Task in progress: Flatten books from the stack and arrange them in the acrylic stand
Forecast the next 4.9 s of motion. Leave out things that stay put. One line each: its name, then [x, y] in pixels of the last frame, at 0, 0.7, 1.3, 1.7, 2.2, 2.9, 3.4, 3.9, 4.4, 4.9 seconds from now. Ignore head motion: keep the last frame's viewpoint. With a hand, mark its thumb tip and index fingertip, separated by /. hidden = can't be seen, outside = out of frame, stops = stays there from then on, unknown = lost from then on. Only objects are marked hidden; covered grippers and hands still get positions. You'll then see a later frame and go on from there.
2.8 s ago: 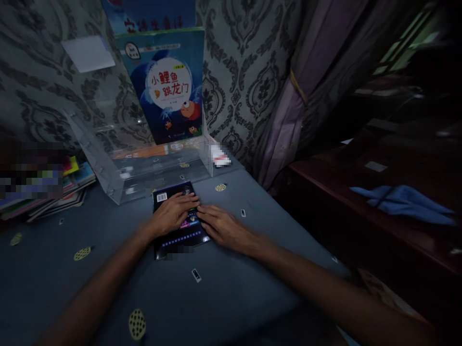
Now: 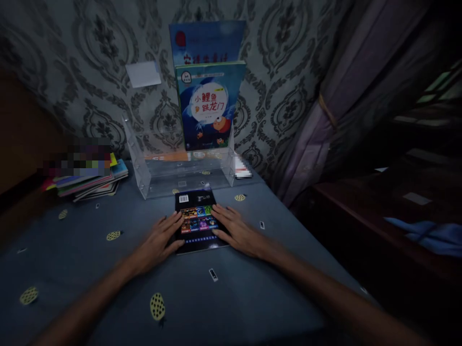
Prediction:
dark blue military book: [198, 221] [213, 293] [205, 210] [208, 229] stops
left hand: [181, 239]/[186, 216] [175, 325]/[196, 302] [181, 203]/[176, 197] [182, 217]/[180, 215] [182, 212]/[186, 205] [181, 211]/[188, 204] [184, 214]/[190, 201] [184, 213]/[190, 201] [197, 213]/[198, 199] [219, 210]/[220, 197]
right hand: [213, 230]/[208, 211] [256, 342]/[236, 301] [229, 208]/[227, 216] [226, 222]/[230, 224] [192, 227]/[185, 216] [188, 222]/[185, 205] [188, 222]/[188, 202] [198, 216]/[200, 198] [218, 192]/[210, 192] [220, 191]/[210, 191]

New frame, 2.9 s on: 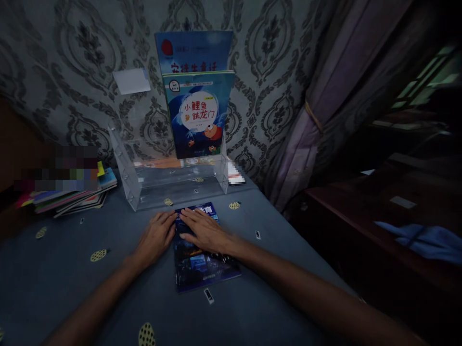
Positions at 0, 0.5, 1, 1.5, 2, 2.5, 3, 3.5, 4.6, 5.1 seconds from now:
left hand: [173, 224]/[180, 215] [176, 227]/[182, 212] [176, 226]/[182, 212] [190, 225]/[191, 210] [213, 221]/[213, 206] [212, 222]/[218, 210] [212, 223]/[218, 215] [213, 234]/[223, 226] [226, 283]/[233, 244] [226, 276]/[236, 261]
right hand: [180, 237]/[178, 217] [181, 236]/[180, 213] [191, 229]/[193, 209] [211, 202]/[202, 201] [213, 202]/[203, 201] [218, 240]/[210, 221] [223, 251]/[211, 231] [226, 255]/[214, 237] [236, 274]/[226, 263] [237, 273]/[234, 274]

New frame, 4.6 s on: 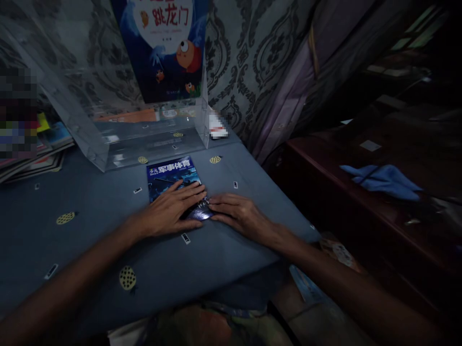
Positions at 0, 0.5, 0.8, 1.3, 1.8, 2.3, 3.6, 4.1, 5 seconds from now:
dark blue military book: [178, 192] [177, 192] [178, 192] [176, 191] [177, 191] [170, 192] [162, 193] [159, 194] [159, 188]
left hand: [203, 226]/[211, 193] [203, 221]/[213, 207] [197, 226]/[211, 214] [166, 243]/[186, 228] [140, 253]/[164, 235] [151, 225]/[157, 216] [185, 184]/[181, 193] [176, 226]/[182, 196] [175, 214]/[179, 204]
right hand: [212, 218]/[204, 210] [214, 217]/[211, 218] [219, 222]/[211, 220] [219, 224]/[209, 219] [219, 225]/[207, 221] [192, 244]/[189, 243] [208, 160]/[198, 160] [198, 179]/[193, 180] [176, 192]/[173, 172]

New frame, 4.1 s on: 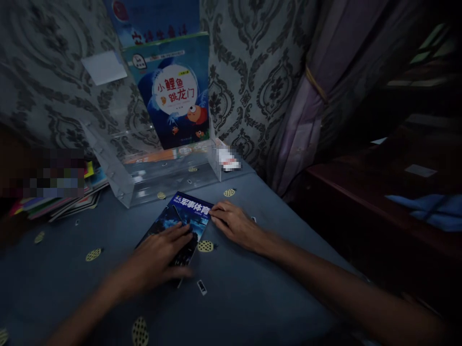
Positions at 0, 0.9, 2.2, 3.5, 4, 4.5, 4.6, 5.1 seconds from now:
dark blue military book: [173, 233] [173, 227] [173, 229] [173, 212] [184, 217] [185, 234] [179, 224] [160, 110]
left hand: [189, 270]/[195, 235] [187, 257]/[193, 244] [165, 212]/[161, 201] [144, 197]/[160, 197] [162, 206]/[167, 186] [169, 249]/[173, 221] [159, 245]/[170, 220] [130, 122]/[132, 119]
right hand: [211, 216]/[206, 217] [190, 230]/[187, 208] [177, 234]/[183, 210] [182, 203]/[178, 202] [201, 176]/[186, 180] [202, 195]/[193, 201] [196, 201]/[191, 205] [188, 96]/[187, 104]

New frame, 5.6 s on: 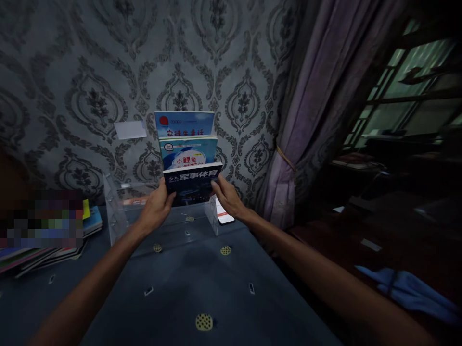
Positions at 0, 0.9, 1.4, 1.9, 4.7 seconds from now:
dark blue military book: [193, 185] [194, 191] [194, 191] [195, 196] [197, 198]
left hand: [174, 192]/[173, 179] [175, 194]/[174, 194] [175, 196]/[174, 194] [175, 201]/[171, 198] outside/[37, 308]
right hand: [211, 181]/[209, 184] [213, 184]/[212, 178] [214, 184]/[211, 180] [214, 189]/[212, 185] [205, 260]/[205, 256]

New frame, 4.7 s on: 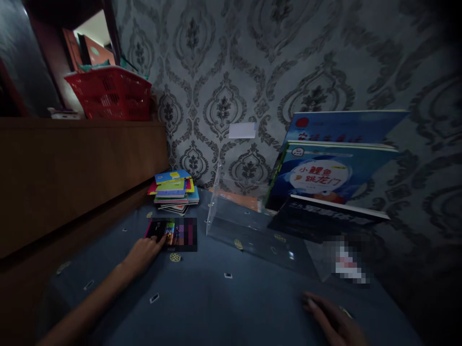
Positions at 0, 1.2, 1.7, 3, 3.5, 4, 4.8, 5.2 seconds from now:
black book with pink trim: [170, 234] [256, 298] [263, 306] stops
left hand: [150, 244]/[166, 233] [211, 286]/[242, 291] [225, 298]/[256, 305] [233, 264]/[251, 260] [234, 263]/[250, 259] [254, 269]/[258, 263] [262, 272]/[279, 270] [273, 278]/[281, 272]
right hand: [307, 301]/[302, 295] [305, 310]/[293, 299] [305, 313]/[293, 303] [255, 275]/[246, 261] [284, 285]/[276, 269] [285, 285]/[276, 269] [296, 300]/[281, 275] [308, 315]/[291, 295]

